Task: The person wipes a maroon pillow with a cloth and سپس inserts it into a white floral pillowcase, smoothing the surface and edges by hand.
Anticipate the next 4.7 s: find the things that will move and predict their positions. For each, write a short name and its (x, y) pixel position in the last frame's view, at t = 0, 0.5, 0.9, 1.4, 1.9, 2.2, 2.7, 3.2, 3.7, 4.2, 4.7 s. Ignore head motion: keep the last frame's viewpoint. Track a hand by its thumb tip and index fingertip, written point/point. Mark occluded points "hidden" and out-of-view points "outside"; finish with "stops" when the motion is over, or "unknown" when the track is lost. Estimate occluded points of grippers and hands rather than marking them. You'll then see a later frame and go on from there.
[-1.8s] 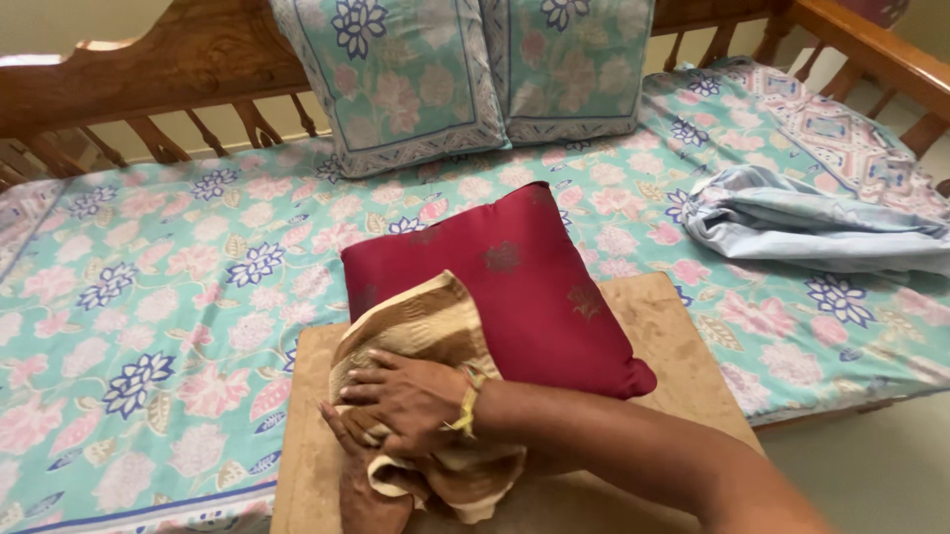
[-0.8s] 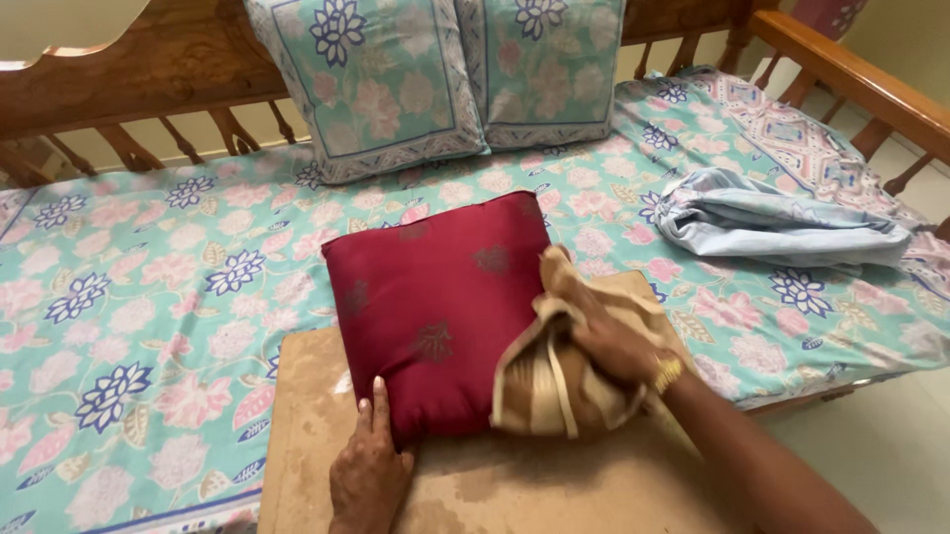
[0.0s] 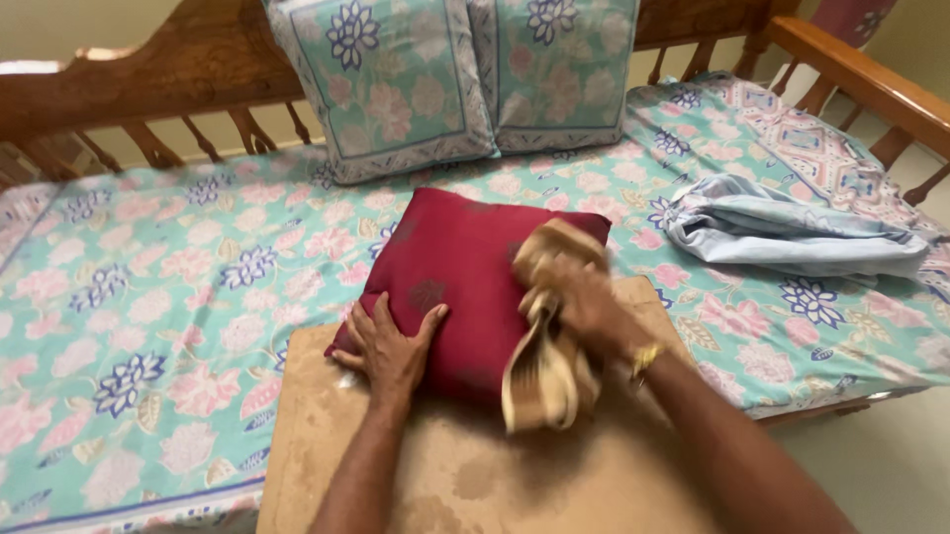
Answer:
maroon pillow: (468, 294) (481, 250) (488, 363) (504, 358) (500, 360) (497, 361) (520, 348) (494, 352) (488, 353) (483, 354) (506, 337)
brown and beige striped cloth: (555, 323) (583, 230) (636, 338) (452, 366) (514, 262) (560, 299) (435, 403) (590, 369) (505, 396) (571, 302) (526, 396)
left hand: (440, 311)/(381, 294) (394, 286)/(378, 250) (407, 343)/(370, 311) (377, 344)/(379, 322) (370, 331)/(376, 321) (373, 328)/(379, 317) (370, 332)/(388, 321) (386, 317)/(376, 302) (444, 363)/(387, 313) (449, 359)/(404, 297) (475, 296)/(443, 261)
right hand: (557, 308)/(539, 264) (631, 186)/(619, 166) (646, 307)/(631, 273) (412, 391)/(381, 343) (483, 229)/(493, 223) (549, 277)/(553, 248) (396, 457)/(386, 361) (581, 351)/(600, 292) (487, 444)/(448, 385) (541, 287)/(533, 246) (482, 444)/(470, 372)

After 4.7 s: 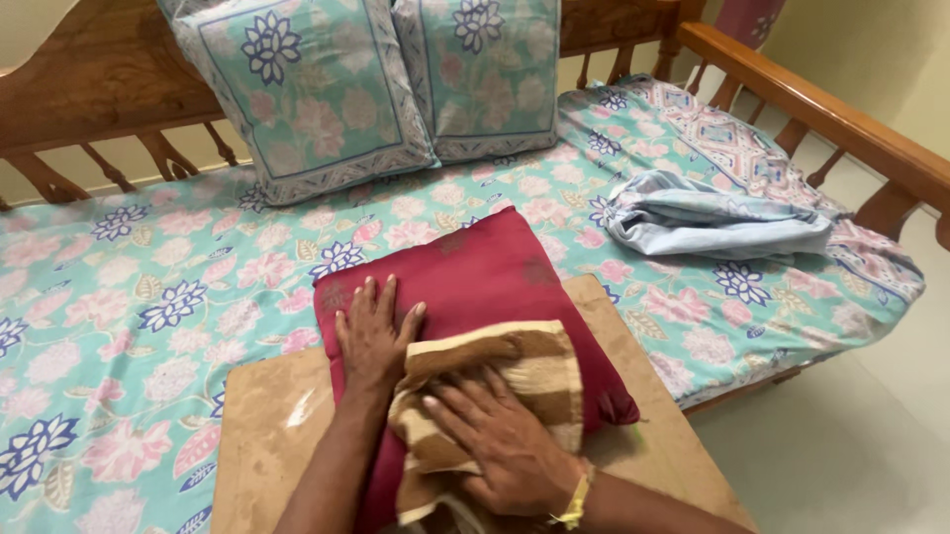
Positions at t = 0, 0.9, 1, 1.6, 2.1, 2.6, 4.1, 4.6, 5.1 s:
maroon pillow: (463, 353) (423, 365) (410, 352) (418, 368) (412, 356) (424, 370) (423, 350) (461, 347) (464, 349)
brown and beige striped cloth: (487, 415) (404, 389) (379, 367) (417, 270) (463, 428) (548, 351) (489, 329) (337, 459) outside
left hand: (427, 314)/(391, 282) (279, 412)/(247, 366) (296, 447)/(227, 380) (345, 348)/(290, 344) (400, 286)/(371, 262) (415, 284)/(393, 268) (317, 346)/(288, 327) (340, 320)/(331, 296) (333, 314)/(328, 299)
right hand: (446, 472)/(427, 397) (370, 433)/(341, 387) (336, 410)/(306, 355) (387, 248)/(401, 244) (461, 483)/(419, 449) (529, 323)/(526, 285) (478, 315)/(461, 278) outside/(262, 479) (376, 525)/(348, 459)

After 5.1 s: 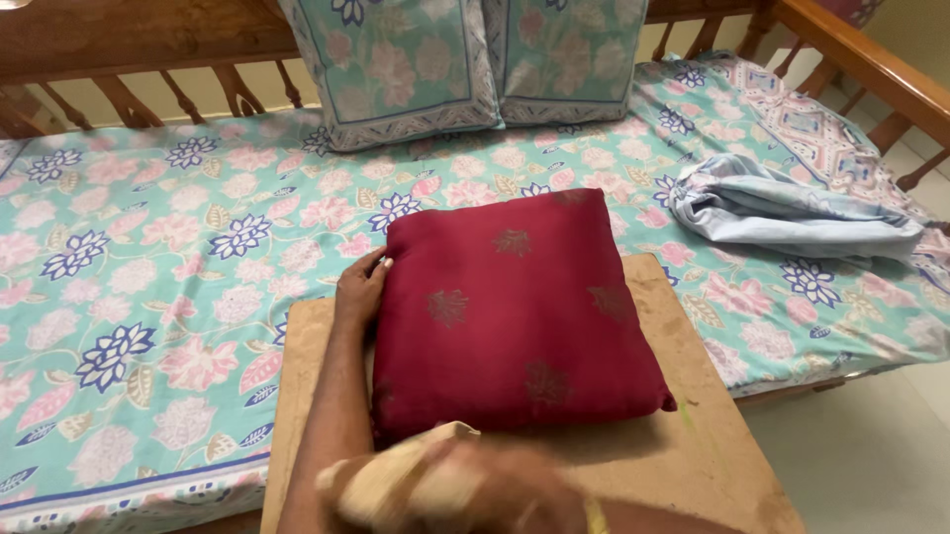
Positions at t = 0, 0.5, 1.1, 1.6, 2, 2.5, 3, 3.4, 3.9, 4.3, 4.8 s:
maroon pillow: (512, 311) (506, 315) (501, 317) (497, 194) (531, 321) (533, 325) (532, 329) (536, 321) (524, 321) (508, 296) (512, 301)
brown and beige striped cloth: (408, 478) (452, 333) (574, 252) (648, 255) (627, 282) (478, 283) (592, 248) (489, 260) (565, 354) (613, 317) (612, 283)
left hand: (389, 261)/(384, 246) (389, 281)/(387, 256) (382, 274)/(378, 250) (371, 261)/(347, 177) (447, 317)/(403, 277) (420, 337)/(427, 315) (439, 323)/(405, 286) (431, 324)/(418, 294) (423, 327)/(417, 294) (519, 342)/(451, 296) (469, 344)/(460, 277)
right hand: (438, 460)/(413, 397) (410, 342)/(390, 297) (578, 212)/(568, 196) (705, 217)/(686, 196) (634, 286)/(622, 306) (414, 324)/(387, 283) (559, 225)/(557, 215) (420, 283)/(429, 225) (541, 418)/(511, 357) (569, 349)/(575, 284) (613, 261)/(589, 233)

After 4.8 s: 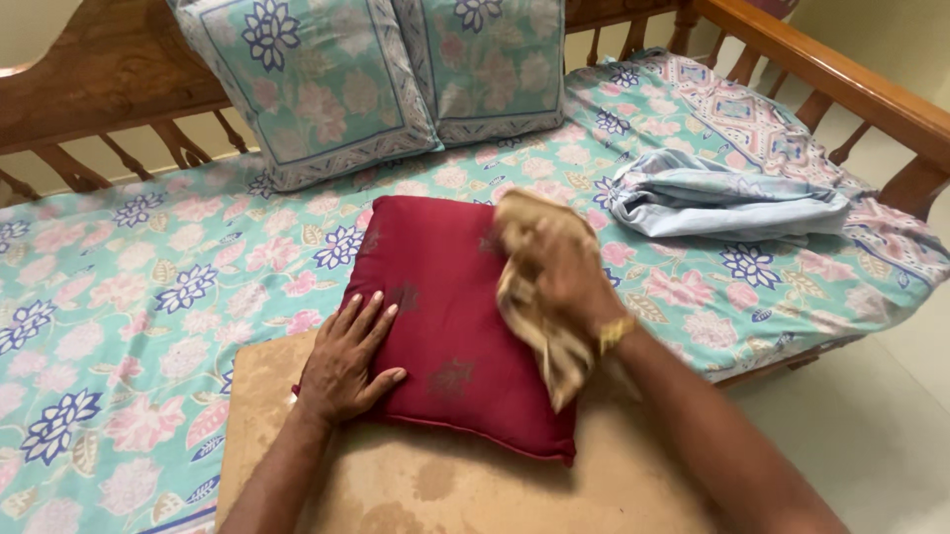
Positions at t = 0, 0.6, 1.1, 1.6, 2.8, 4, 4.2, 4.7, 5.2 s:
maroon pillow: (445, 323) (454, 303) (454, 293) (462, 310) (413, 227) (471, 340) (474, 338) (460, 337) (462, 334)
brown and beige striped cloth: (546, 294) (518, 367) (381, 300) (514, 243) (558, 293) (380, 277) (445, 255) (474, 275) (445, 390)
left hand: (406, 372)/(390, 305) (389, 282)/(343, 270) (299, 338)/(307, 306) (368, 320)/(335, 322) (357, 299)/(343, 276) (367, 368)/(365, 334) (369, 366)/(359, 331) (367, 356)/(353, 327) (348, 355)/(356, 335)
right hand: (543, 271)/(519, 246) (483, 412)/(449, 359) (328, 306)/(315, 286) (491, 211)/(462, 195) (614, 245)/(591, 242) (318, 308)/(304, 287) (385, 251)/(381, 233) (422, 301)/(415, 274) (419, 444)/(397, 370)

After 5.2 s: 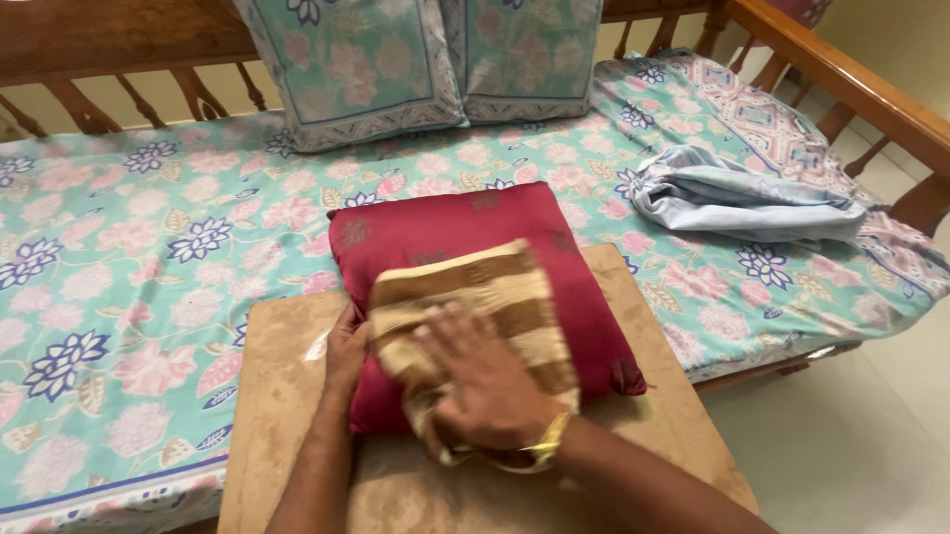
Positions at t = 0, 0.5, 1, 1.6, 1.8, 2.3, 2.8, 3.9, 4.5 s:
maroon pillow: (475, 309) (458, 301) (468, 298) (485, 310) (485, 306) (494, 299) (484, 310) (478, 298) (469, 293)
brown and beige striped cloth: (472, 353) (546, 354) (539, 251) (523, 341) (523, 341) (393, 314) (533, 230) (580, 334) (539, 265)
left hand: (362, 321)/(371, 302) (413, 280)/(378, 269) (455, 294)/(393, 254) (457, 250)/(432, 192) (417, 284)/(360, 252) (403, 323)/(377, 283) (400, 304)/(357, 278) (436, 292)/(392, 247) (473, 341)/(455, 282)
right hand: (444, 403)/(426, 331) (526, 381)/(500, 327) (513, 222)/(509, 192) (481, 380)/(464, 300) (484, 380)/(466, 293) (334, 309)/(319, 282) (521, 191)/(525, 177) (550, 314)/(570, 253) (531, 232)/(522, 227)

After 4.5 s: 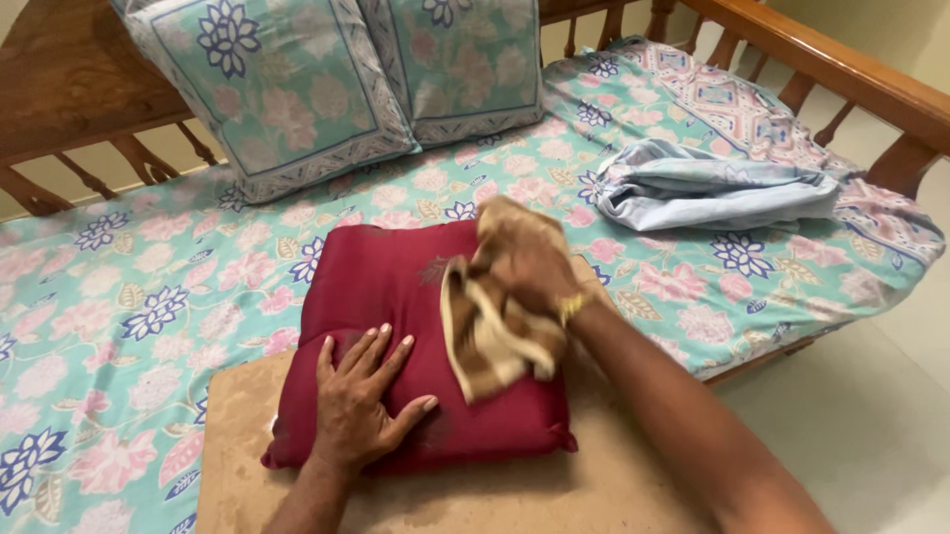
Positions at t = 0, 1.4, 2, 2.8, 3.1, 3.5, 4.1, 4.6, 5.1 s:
maroon pillow: (423, 349) (428, 340) (427, 337) (412, 333) (417, 337) (418, 349) (422, 357) (423, 362) (435, 349)
brown and beige striped cloth: (505, 300) (400, 269) (396, 406) (496, 378) (503, 315) (536, 328) (391, 423) (391, 278) (418, 395)
left hand: (433, 400)/(407, 339) (320, 347)/(301, 316) (353, 344)/(323, 301) (414, 340)/(374, 291) (417, 353)/(390, 294) (390, 340)/(370, 280) (313, 382)/(292, 349) (313, 376)/(277, 342) (335, 359)/(288, 332)
right hand: (490, 267)/(484, 262) (365, 251)/(367, 241) (355, 451)/(339, 373) (480, 396)/(440, 337) (470, 301)/(454, 245) (498, 308)/(491, 257) (359, 460)/(305, 401) (357, 280)/(346, 263) (374, 420)/(365, 345)

